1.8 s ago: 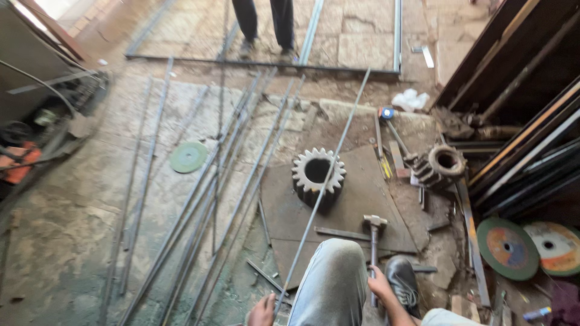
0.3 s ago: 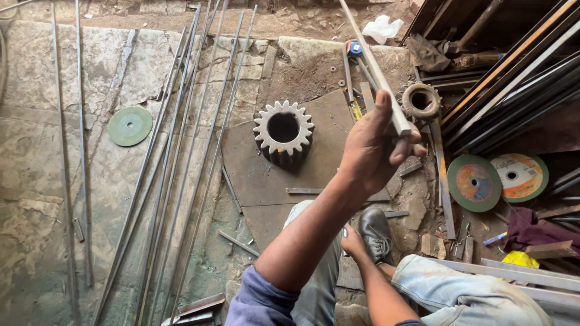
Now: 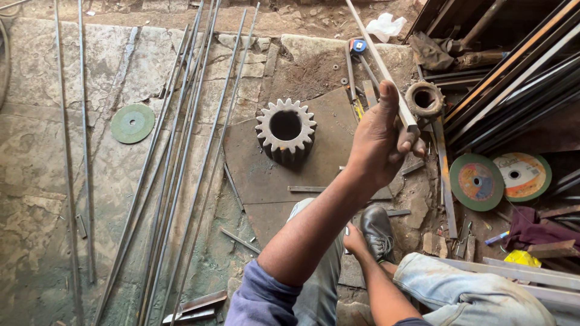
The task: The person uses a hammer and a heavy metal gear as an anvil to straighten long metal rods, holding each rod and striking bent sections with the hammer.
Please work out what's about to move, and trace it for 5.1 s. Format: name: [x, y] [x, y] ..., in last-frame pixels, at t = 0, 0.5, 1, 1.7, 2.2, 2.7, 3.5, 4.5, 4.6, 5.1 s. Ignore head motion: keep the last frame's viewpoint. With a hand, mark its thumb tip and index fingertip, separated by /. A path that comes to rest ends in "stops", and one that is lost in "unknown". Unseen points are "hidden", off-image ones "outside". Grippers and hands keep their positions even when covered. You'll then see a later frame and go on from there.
metal-handled hammer: [347, 226] [353, 182] [350, 124] [330, 150] [328, 139] [328, 149] [332, 151] [345, 118] [333, 122] [327, 130]
long thin steel rod: [381, 63] [313, 93] [299, 135] [300, 142] [358, 103] [379, 100] [301, 157] [300, 143] [297, 145] [292, 160]
left hand: [379, 84]/[409, 111] [304, 164]/[304, 166] [271, 229]/[272, 235] [277, 220]/[281, 226] [354, 103]/[375, 113] [366, 83]/[386, 104] [264, 261]/[264, 272] [269, 200]/[271, 200] [269, 204]/[270, 204] [258, 241]/[259, 238]
right hand: [343, 229]/[342, 216] [351, 209]/[343, 210] [351, 167]/[347, 174] [338, 174]/[342, 175] [344, 190]/[350, 185] [345, 189]/[351, 186] [344, 175]/[347, 175] [355, 154]/[352, 162] [347, 156]/[346, 160] [344, 160]/[346, 161]

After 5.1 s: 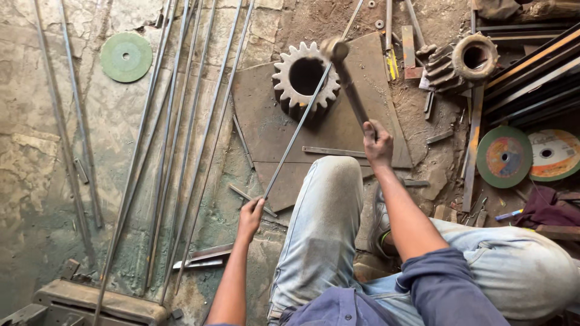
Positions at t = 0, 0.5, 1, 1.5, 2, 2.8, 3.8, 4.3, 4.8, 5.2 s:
metal-handled hammer: [350, 86] [347, 114] [350, 113] [340, 101] [343, 104] [348, 109] [355, 105] [347, 97] stops
long thin steel rod: [304, 116] [319, 68] [331, 46] outside outside [369, 3] [316, 98] [308, 124] [297, 102] [247, 116]
left hand: [263, 200]/[264, 196] [292, 143]/[287, 123] [300, 137]/[301, 143] [465, 87]/[508, 57] [491, 55]/[512, 85] [328, 109]/[325, 126] [290, 173]/[287, 170] [287, 183]/[284, 180] [277, 189]/[275, 194] [266, 230]/[269, 235]
right hand: [365, 124]/[366, 124] [362, 148]/[364, 150] [364, 141]/[365, 144] [356, 148]/[366, 143] [354, 148]/[362, 141] [361, 140]/[363, 145] [364, 137]/[361, 151] [358, 128]/[364, 134] [356, 136]/[360, 142] [358, 132]/[362, 142]

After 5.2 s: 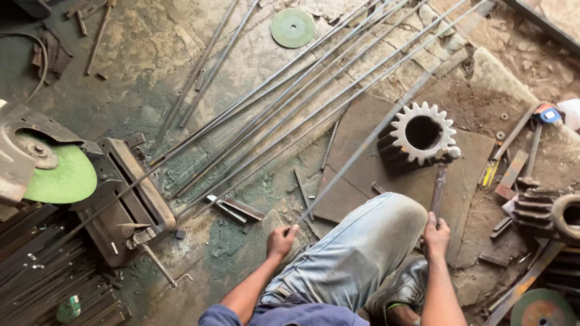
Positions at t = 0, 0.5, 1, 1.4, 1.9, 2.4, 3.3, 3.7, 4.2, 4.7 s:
metal-handled hammer: [440, 184] [440, 182] [442, 181] [438, 173] [462, 201] [443, 216] [434, 238] [430, 244] [430, 254] [435, 256]
long thin steel rod: [376, 133] [263, 72] [277, 20] stops
long thin steel rod: [313, 129] [313, 129] [313, 129] [309, 125] [338, 134] [427, 123] [444, 143] [452, 151] outside outside
left hand: [297, 226]/[293, 231] [249, 130]/[239, 144] [271, 123]/[262, 119] [249, 169]/[241, 168] [273, 179]/[269, 178] [338, 183]/[331, 188] [361, 189]/[359, 181] [357, 188]/[349, 180] outside outside
right hand: [432, 212]/[426, 222] [433, 208]/[429, 220] [434, 206]/[429, 216] [433, 199]/[431, 212] [452, 229]/[447, 224] [430, 235]/[436, 241] [423, 244]/[422, 254] [424, 251]/[423, 243] [425, 264]/[430, 250] [427, 265]/[434, 249]

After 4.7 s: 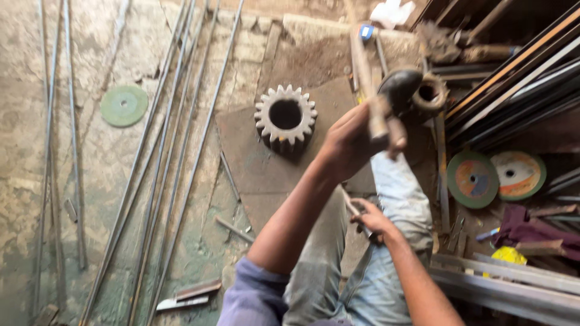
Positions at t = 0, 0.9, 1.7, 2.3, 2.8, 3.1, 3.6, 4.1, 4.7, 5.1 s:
metal-handled hammer: [352, 206] [348, 208] [347, 121] [342, 94] [338, 154] [343, 177] [345, 172] [354, 169] stops
long thin steel rod: [362, 63] [297, 119] [309, 107] [293, 137] [302, 111] [304, 74] [284, 114] [289, 93] [305, 85] [359, 69]
left hand: [370, 116]/[387, 119] [253, 246]/[250, 259] [280, 172]/[281, 178] [263, 200]/[260, 202] [262, 199]/[257, 202] [275, 165]/[270, 155] [250, 219]/[244, 220] [256, 184]/[251, 188] [269, 182]/[274, 185] [358, 124]/[366, 138]
right hand: [351, 219]/[348, 201] [344, 215]/[344, 196] [349, 159]/[355, 143] [345, 131]/[349, 126] [341, 178]/[346, 176] [338, 198]/[343, 196] [339, 191]/[347, 171] [353, 176]/[354, 162] [356, 177]/[354, 166] [359, 177]/[353, 170]

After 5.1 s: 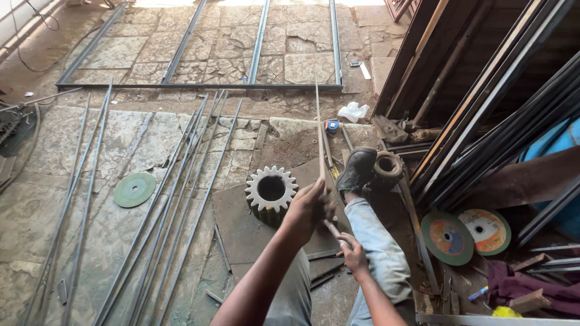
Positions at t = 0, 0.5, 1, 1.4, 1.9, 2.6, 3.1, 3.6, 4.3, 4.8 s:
long thin steel rod: [321, 145] [335, 132] [338, 133] [339, 134] [339, 133] [339, 132] [340, 134] [340, 135] [337, 136] [335, 137]
left hand: [319, 179]/[327, 190] [344, 181]/[357, 170] [351, 185]/[363, 171] [351, 185]/[362, 172] [350, 185]/[361, 172] [350, 185]/[361, 173] [350, 187]/[362, 175] [350, 190]/[364, 177] [353, 196]/[364, 184] [351, 195]/[362, 190]

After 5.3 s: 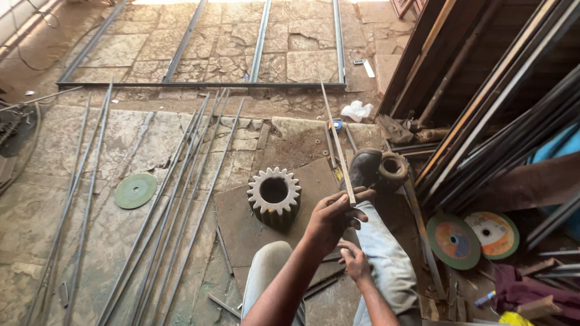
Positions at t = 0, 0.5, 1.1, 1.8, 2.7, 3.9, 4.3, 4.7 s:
metal-handled hammer: [343, 249] [345, 248] [348, 251] [350, 263] [344, 253] [333, 200] [310, 212] [316, 195]
long thin steel rod: [337, 145] [336, 141] [335, 141] [334, 139] [291, 159] [283, 218] [280, 230] [284, 236]
left hand: [344, 195]/[362, 188] [345, 194]/[361, 180] [343, 192]/[357, 188] [343, 184]/[357, 185] [276, 227]/[279, 231] [242, 323]/outside outside outside
right hand: [343, 248]/[338, 242] [344, 246]/[341, 241] [345, 249]/[341, 241] [353, 251]/[347, 246] [349, 257]/[348, 256] [342, 246]/[345, 241] [324, 234]/[327, 232] [326, 229]/[329, 234]

